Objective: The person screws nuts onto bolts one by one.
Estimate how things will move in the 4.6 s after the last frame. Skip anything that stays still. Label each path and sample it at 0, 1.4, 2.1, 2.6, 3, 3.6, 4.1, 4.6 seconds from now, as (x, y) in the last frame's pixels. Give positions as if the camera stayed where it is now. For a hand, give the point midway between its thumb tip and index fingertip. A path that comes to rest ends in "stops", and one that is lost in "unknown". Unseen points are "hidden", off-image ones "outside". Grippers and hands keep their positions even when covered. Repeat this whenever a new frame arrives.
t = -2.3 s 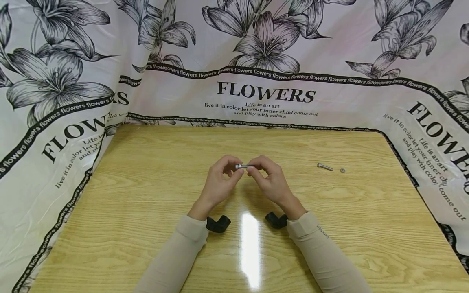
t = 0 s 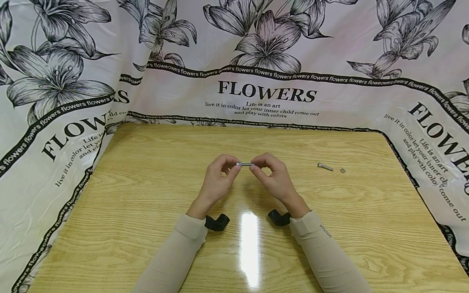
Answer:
silver bolt: (245, 164) (243, 155) (240, 150) (240, 152) (239, 154) stops
silver hex nut: (240, 164) (238, 155) (236, 150) (236, 152) (234, 154) stops
left hand: (243, 166) (243, 156) (239, 151) (238, 153) (238, 155) stops
right hand: (255, 166) (252, 157) (248, 150) (248, 153) stops

